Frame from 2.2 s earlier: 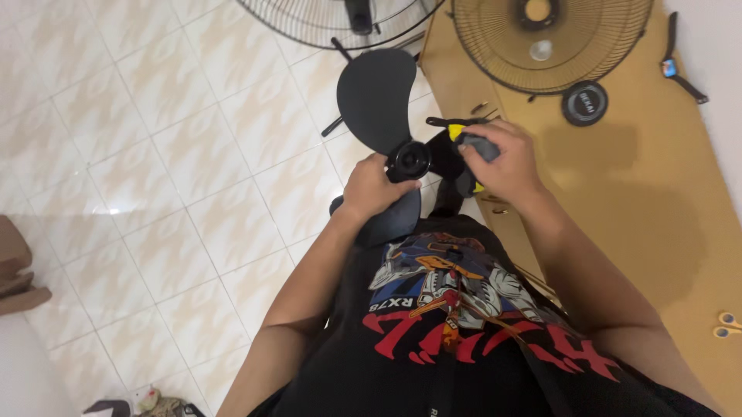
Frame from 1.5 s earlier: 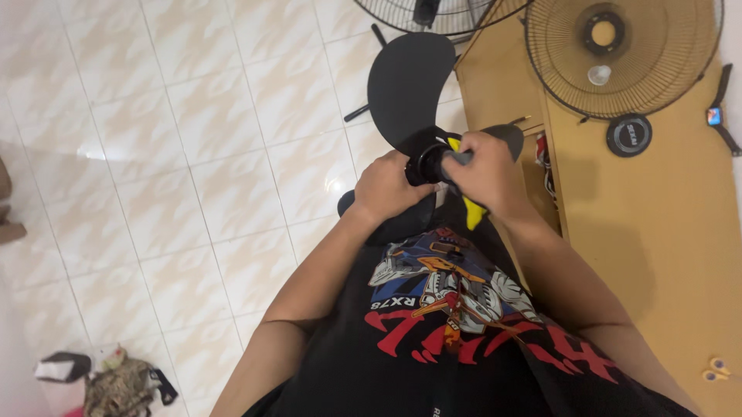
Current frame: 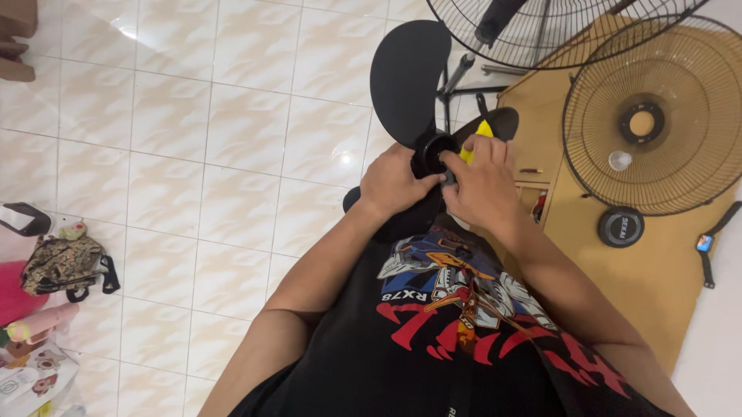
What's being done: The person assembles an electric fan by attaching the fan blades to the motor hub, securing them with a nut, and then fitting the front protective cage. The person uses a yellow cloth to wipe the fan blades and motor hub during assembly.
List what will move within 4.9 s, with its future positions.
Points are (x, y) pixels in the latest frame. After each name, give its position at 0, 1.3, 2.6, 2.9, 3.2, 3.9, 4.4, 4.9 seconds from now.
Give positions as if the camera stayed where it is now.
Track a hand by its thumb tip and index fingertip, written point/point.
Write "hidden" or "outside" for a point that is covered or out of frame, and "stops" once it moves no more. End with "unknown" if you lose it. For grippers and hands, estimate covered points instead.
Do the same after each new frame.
black three-blade fan propeller: (435, 154) (417, 136) (432, 147) (432, 144) (436, 146) (449, 141) (442, 142) (441, 134)
yellow and grey cloth: (473, 151) (486, 169) (454, 174) (459, 191) (478, 186) (458, 200) (453, 194) (456, 170)
left hand: (439, 180)/(427, 147) (427, 164)/(412, 129) (439, 174)/(425, 144) (440, 173)/(429, 139) (439, 178)/(436, 144) (446, 171)/(440, 144) (441, 171)/(433, 137) (445, 162)/(434, 125)
right hand: (450, 184)/(445, 160) (521, 140)/(506, 126) (446, 169)/(446, 142) (455, 165)/(448, 155) (487, 150)/(466, 146) (451, 174)/(439, 154) (450, 175)/(438, 157) (465, 164)/(451, 141)

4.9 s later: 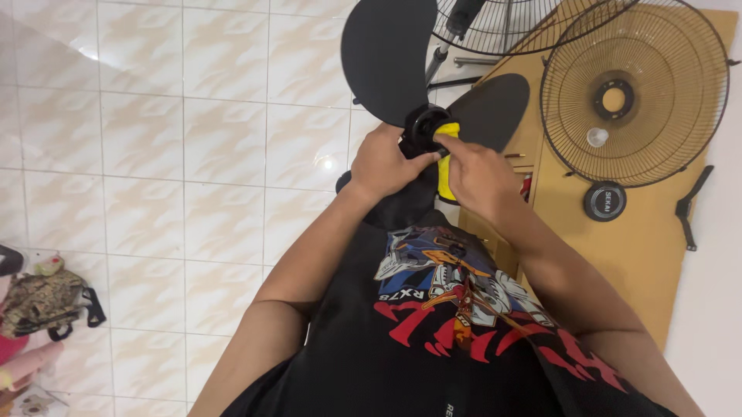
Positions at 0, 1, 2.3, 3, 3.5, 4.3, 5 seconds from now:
black three-blade fan propeller: (429, 127) (425, 131) (420, 135) (422, 144) (402, 130) (430, 153) (409, 155)
yellow and grey cloth: (446, 162) (452, 170) (443, 174) (445, 155) (502, 140) (454, 169) (519, 153)
left hand: (435, 156)/(421, 119) (436, 160)/(415, 124) (428, 164)/(409, 127) (427, 171)/(415, 138) (407, 139)/(391, 137) (438, 190)/(407, 122) (404, 180)/(424, 142)
right hand: (455, 156)/(438, 133) (446, 148)/(430, 134) (442, 161)/(431, 141) (444, 159)/(433, 123) (537, 136)/(520, 118) (455, 132)/(459, 145) (567, 100)/(531, 109)

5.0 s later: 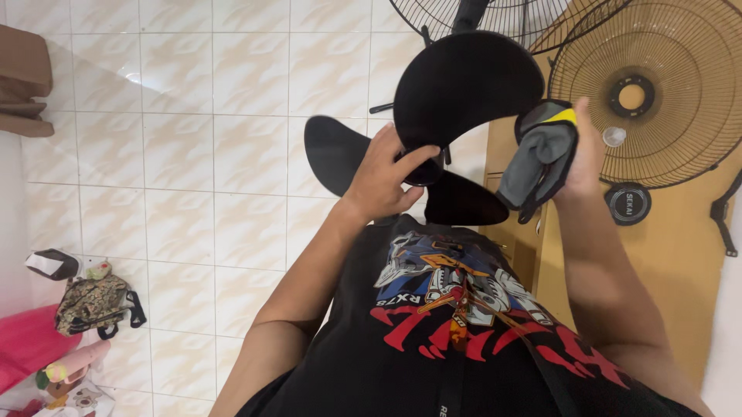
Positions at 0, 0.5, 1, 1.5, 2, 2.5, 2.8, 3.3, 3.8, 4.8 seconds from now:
black three-blade fan propeller: (422, 162) (430, 151) (414, 143) (417, 138) (447, 110) (463, 113) (433, 88) (367, 68) (322, 87) (405, 177)
yellow and grey cloth: (539, 156) (469, 175) (468, 169) (475, 165) (494, 162) (496, 165) (489, 170) (469, 171) (448, 174) (497, 135)
left hand: (418, 186)/(436, 150) (424, 174)/(426, 132) (415, 164)/(407, 123) (409, 163)/(426, 115) (426, 161)/(431, 151) (429, 162)/(425, 143) (409, 140)/(404, 129) (380, 127)/(382, 120) (368, 129)/(370, 118) (410, 130)/(409, 119)
right hand: (588, 101)/(550, 112) (454, 177)/(447, 158) (453, 163)/(447, 148) (455, 170)/(445, 155) (472, 162)/(471, 154) (474, 146)/(472, 142) (467, 145)/(468, 143) (462, 139)/(460, 140) (443, 146)/(440, 152) (481, 122)/(480, 119)

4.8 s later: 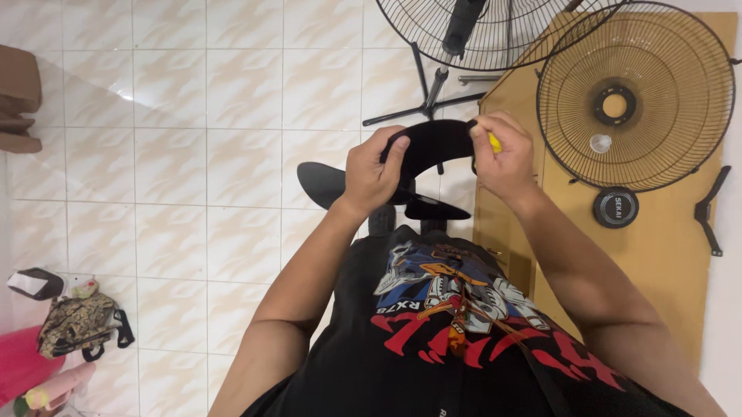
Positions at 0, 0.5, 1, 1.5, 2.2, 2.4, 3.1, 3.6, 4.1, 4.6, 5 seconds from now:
black three-blade fan propeller: (402, 183) (437, 166) (419, 147) (457, 156) (459, 150) (446, 127) (493, 123) (483, 159) (465, 167) (463, 174) (466, 173)
yellow and grey cloth: (492, 141) (484, 131) (566, 121) (524, 130) (506, 140) (528, 148) (462, 186) (454, 220) (446, 226) stops
left hand: (407, 137)/(405, 127) (421, 147)/(425, 138) (331, 123)/(334, 115) (364, 122)/(384, 120) (367, 118)/(382, 113) (339, 114)/(354, 106) (442, 150)/(449, 135) (466, 176)/(467, 142) (468, 184)/(466, 162) (470, 175)/(465, 169) (470, 178)/(472, 167)
right hand: (475, 128)/(475, 126) (441, 146)/(438, 140) (552, 104)/(563, 99) (471, 122)/(473, 121) (475, 131)/(480, 126) (491, 137)/(501, 134) (486, 139)/(479, 145) (480, 164)/(473, 179) (507, 171)/(490, 181) (502, 172)/(478, 177) (487, 163)/(457, 167)

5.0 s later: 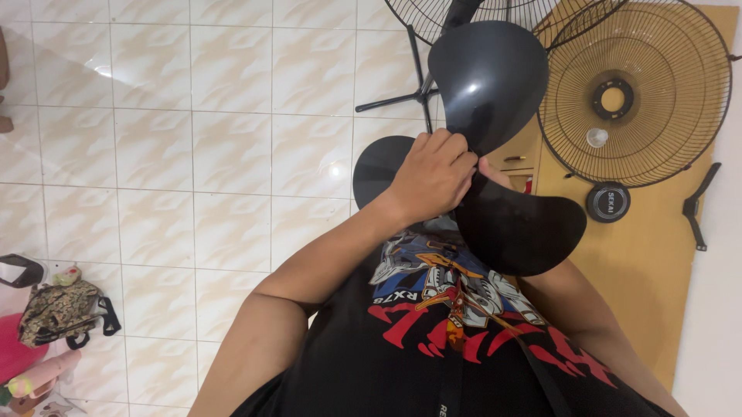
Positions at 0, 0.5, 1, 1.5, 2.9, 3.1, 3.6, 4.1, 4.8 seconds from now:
black three-blade fan propeller: (466, 168) (476, 161) (462, 162) (445, 170) (431, 157) (428, 155) (433, 148) (424, 140) (438, 121)
yellow and grey cloth: (448, 222) (453, 217) (450, 221) hidden (603, 192) stops
left hand: (472, 174)/(474, 162) (417, 132)/(421, 136) (444, 172)/(435, 147) (443, 177)/(440, 155) (421, 160)/(430, 132) (426, 165)/(436, 141) (432, 181)/(411, 129) (422, 168)/(401, 143) (421, 174)/(391, 113)
right hand: (486, 158)/(455, 160) (512, 149)/(461, 147) (490, 153)/(453, 157) (518, 171)/(504, 169) (424, 160)/(434, 149) (426, 154)/(432, 147) (426, 157)/(438, 143) (436, 165)/(430, 101) (439, 149)/(448, 86)

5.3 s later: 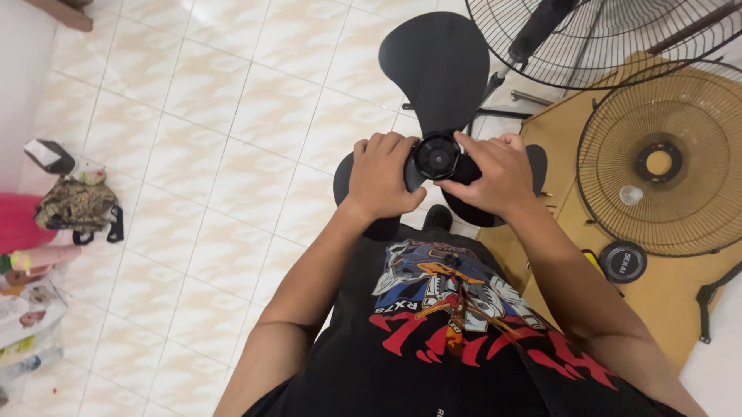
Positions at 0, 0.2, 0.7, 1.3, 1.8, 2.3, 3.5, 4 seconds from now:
black three-blade fan propeller: (437, 156) (437, 157) (414, 135) (422, 140) (409, 126) (427, 130) (479, 147) (479, 136)
left hand: (419, 189)/(414, 141) (417, 190)/(420, 140) (417, 167)/(401, 122) (431, 158)/(400, 146) (410, 135)/(393, 109) (416, 146)/(417, 103) (388, 129)/(397, 133) (374, 106)/(386, 115)
right hand: (440, 184)/(458, 139) (438, 183)/(460, 138) (507, 154)/(518, 131) (516, 159)/(528, 144) (458, 193)/(461, 172) (424, 178)/(446, 128) (449, 167)/(450, 114) (469, 139)/(537, 107)

